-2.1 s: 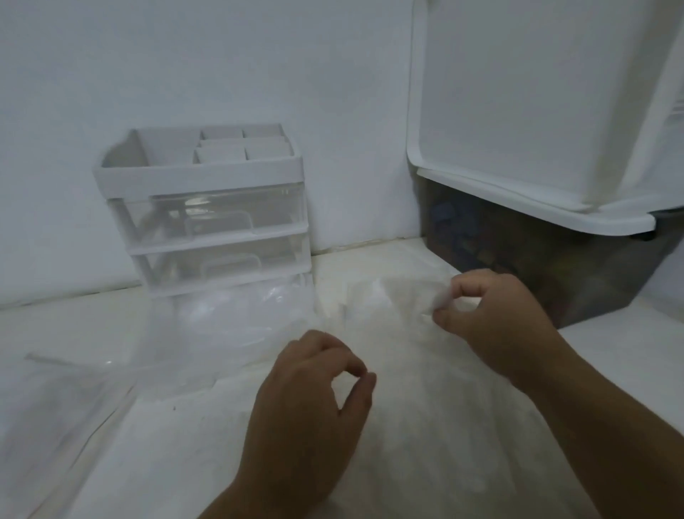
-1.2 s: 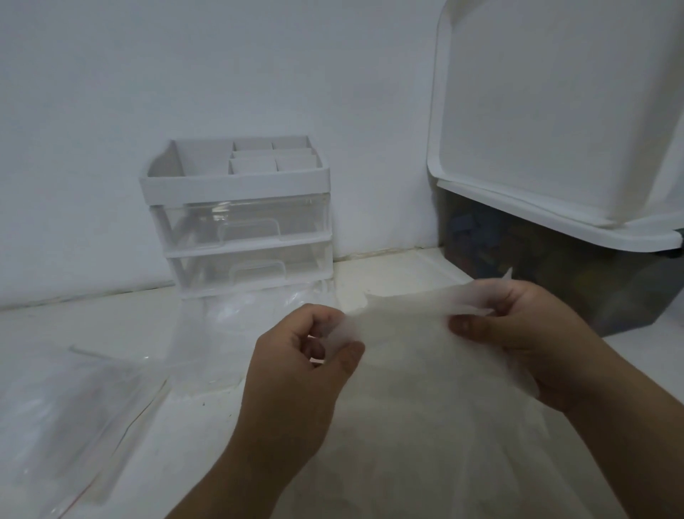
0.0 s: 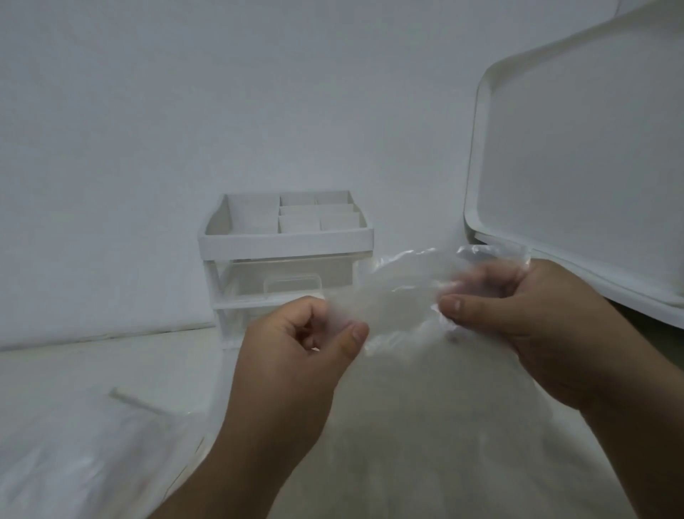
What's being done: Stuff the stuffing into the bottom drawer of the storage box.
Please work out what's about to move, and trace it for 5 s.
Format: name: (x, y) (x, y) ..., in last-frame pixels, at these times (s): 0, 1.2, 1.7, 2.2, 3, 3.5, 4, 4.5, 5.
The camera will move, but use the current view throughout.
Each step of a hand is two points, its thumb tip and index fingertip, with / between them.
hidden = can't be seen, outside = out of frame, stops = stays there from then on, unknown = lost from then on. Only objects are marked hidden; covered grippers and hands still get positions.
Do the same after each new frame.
bunch of clear plastic bags: (422, 369) (403, 366) (400, 377) (388, 414) (377, 421) (393, 433) (400, 392) (393, 394) (395, 397)
left hand: (364, 324)/(350, 339) (332, 318)/(342, 301) (354, 315)/(348, 253) (375, 338)/(379, 346) (367, 343)/(375, 343) (371, 353)/(365, 282) (354, 338)/(362, 343) (269, 296)/(274, 319) (298, 314)/(315, 326)
right hand: (443, 317)/(442, 309) (458, 265)/(454, 299) (412, 333)/(410, 337) (377, 368)/(394, 383) (382, 397)/(380, 393) (397, 338)/(412, 363) (441, 313)/(431, 315) (479, 295)/(466, 258) (468, 293)/(445, 243)

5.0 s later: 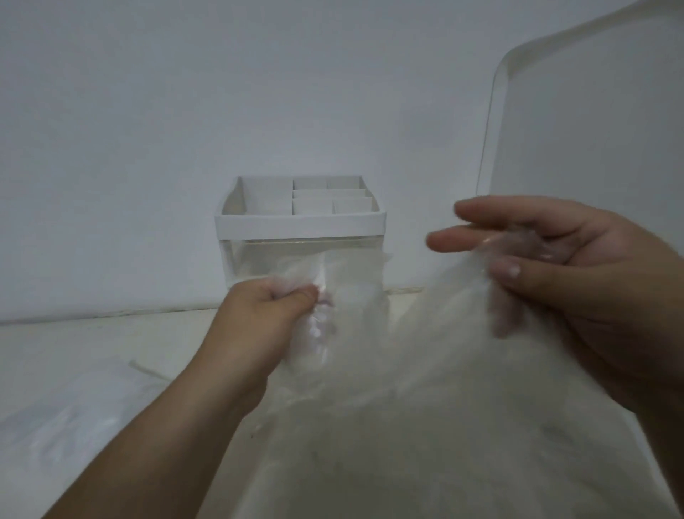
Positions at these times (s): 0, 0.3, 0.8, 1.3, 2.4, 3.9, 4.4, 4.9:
bunch of clear plastic bags: (406, 369) (398, 377) (402, 385) (407, 386) (396, 379) (349, 413) (404, 428) (441, 388)
left hand: (313, 292)/(328, 304) (360, 317)/(366, 330) (368, 327)/(378, 336) (381, 331)/(398, 345) (353, 315)/(365, 326) (301, 317)/(303, 339) (344, 365)/(357, 380) (395, 324)/(406, 354)
right hand: (482, 271)/(463, 220) (436, 306)/(409, 242) (428, 310)/(424, 305) (410, 306)/(414, 310) (439, 293)/(443, 255) (480, 381)/(476, 376) (488, 329)/(483, 315) (447, 312)/(441, 289)

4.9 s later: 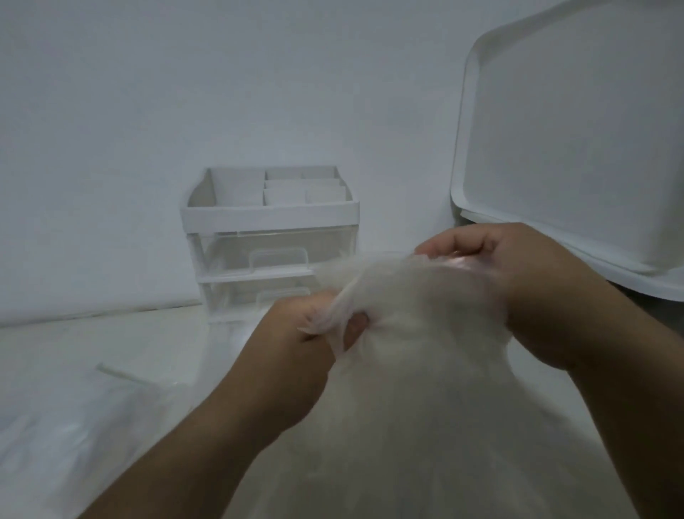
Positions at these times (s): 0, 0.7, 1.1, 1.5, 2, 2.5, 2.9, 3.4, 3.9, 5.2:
bunch of clear plastic bags: (411, 375) (399, 349) (410, 339) (402, 336) (375, 331) (384, 347) (385, 347) (375, 346) (330, 360) (409, 359)
left hand: (366, 313)/(376, 342) (357, 291)/(357, 326) (372, 307)/(383, 309) (356, 301)/(377, 280) (315, 287)/(329, 262) (349, 300)/(359, 289) (352, 336)/(362, 300) (329, 272)/(348, 291) (306, 292)/(313, 301) (372, 329)/(370, 310)
right hand: (417, 298)/(410, 276) (445, 298)/(439, 270) (432, 261)/(415, 257) (414, 297)/(404, 281) (476, 313)/(445, 295) (426, 309)/(408, 222) (409, 267)/(411, 255) (407, 283)/(402, 286) (430, 284)/(430, 291) (471, 258)/(488, 259)

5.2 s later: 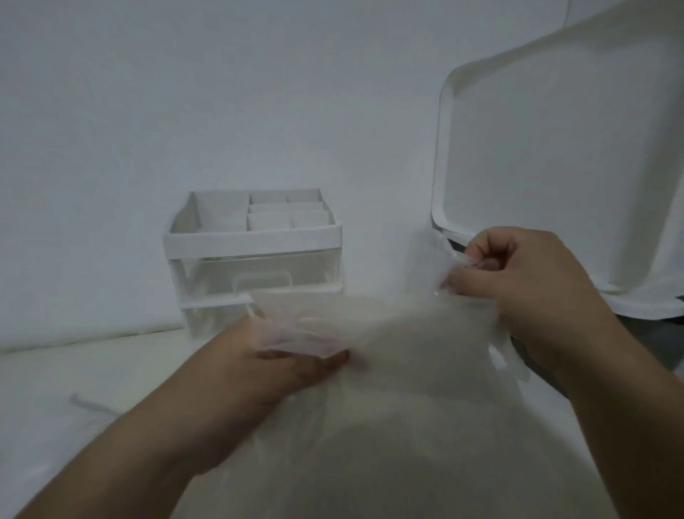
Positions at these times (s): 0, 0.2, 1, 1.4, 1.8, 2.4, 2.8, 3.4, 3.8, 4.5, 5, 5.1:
bunch of clear plastic bags: (390, 385) (433, 415) (399, 382) (381, 377) (374, 376) (369, 389) (359, 389) (371, 378) (373, 380) (353, 424) (296, 351) (272, 349)
left hand: (352, 357)/(351, 336) (379, 404)/(389, 355) (358, 344)/(379, 326) (340, 325)/(351, 328) (340, 329)/(347, 330) (326, 316)/(340, 332) (305, 298)/(325, 317) (337, 361)/(339, 346) (303, 374)/(277, 287) (329, 364)/(315, 387) (222, 316)/(221, 345) (223, 326)/(221, 352)
right hand: (448, 282)/(464, 283) (442, 294)/(455, 303) (407, 331)/(453, 320) (447, 282)/(437, 236) (377, 318)/(373, 314) (392, 309)/(377, 316) (384, 335)/(373, 333) (403, 309)/(409, 325) (402, 320)/(399, 324) (370, 406)/(360, 361) (340, 300)/(322, 281) (285, 347)/(272, 328)

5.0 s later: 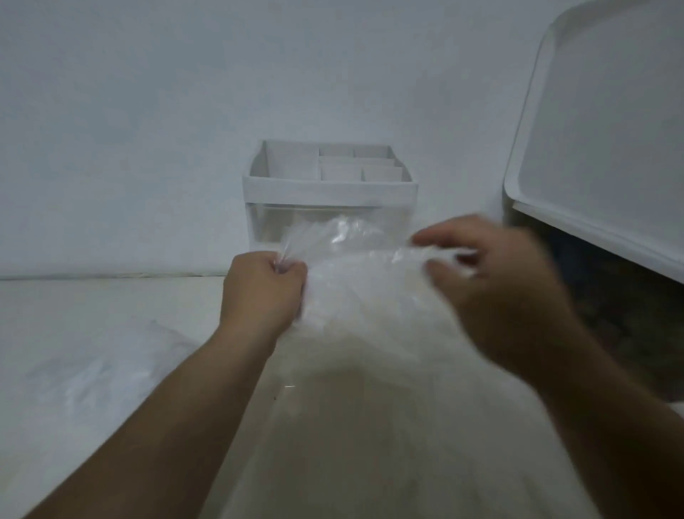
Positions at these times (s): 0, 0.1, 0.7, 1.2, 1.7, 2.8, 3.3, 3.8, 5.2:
bunch of clear plastic bags: (363, 305) (340, 300) (318, 317) (328, 327) (336, 330) (342, 329) (329, 331) stops
clear plastic bag: hidden hidden hidden hidden hidden (499, 445) (499, 445) (497, 425) (487, 432)
left hand: (295, 263)/(293, 290) (294, 273)/(292, 297) (275, 304)/(266, 311) (332, 327)/(316, 327) (311, 336)/(322, 312) (300, 326)/(306, 304) (464, 407)/(470, 396) (460, 399)/(449, 374) (426, 350)/(438, 368)
right hand: (426, 256)/(409, 234) (359, 298)/(344, 279) (330, 346)/(315, 321) (325, 351)/(307, 334) (360, 333)/(343, 319) (423, 331)/(382, 304) (491, 395)/(513, 361) (523, 397)/(522, 387) (507, 352)/(515, 343)

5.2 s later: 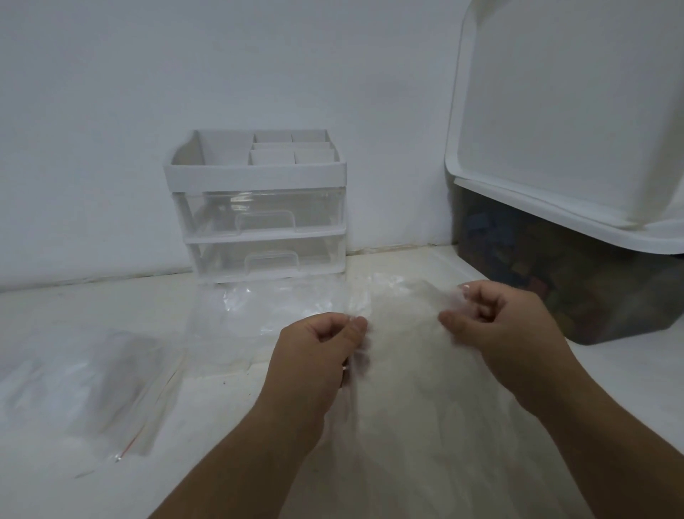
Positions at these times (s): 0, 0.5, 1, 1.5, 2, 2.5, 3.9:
clear plastic bag: (417, 385) (407, 395) (415, 397) (415, 395) (414, 395) (415, 398) (421, 391)
left hand: (361, 318)/(373, 333) (355, 311)/(354, 354) (357, 312)/(357, 348) (358, 315)/(364, 348) (362, 317)/(377, 337) (362, 315)/(380, 331) (367, 314)/(384, 326)
right hand: (437, 312)/(443, 303) (443, 300)/(443, 328) (418, 336)/(433, 281) (436, 309)/(462, 311) (434, 322)/(459, 320) (439, 314)/(442, 316) (433, 357)/(434, 317)

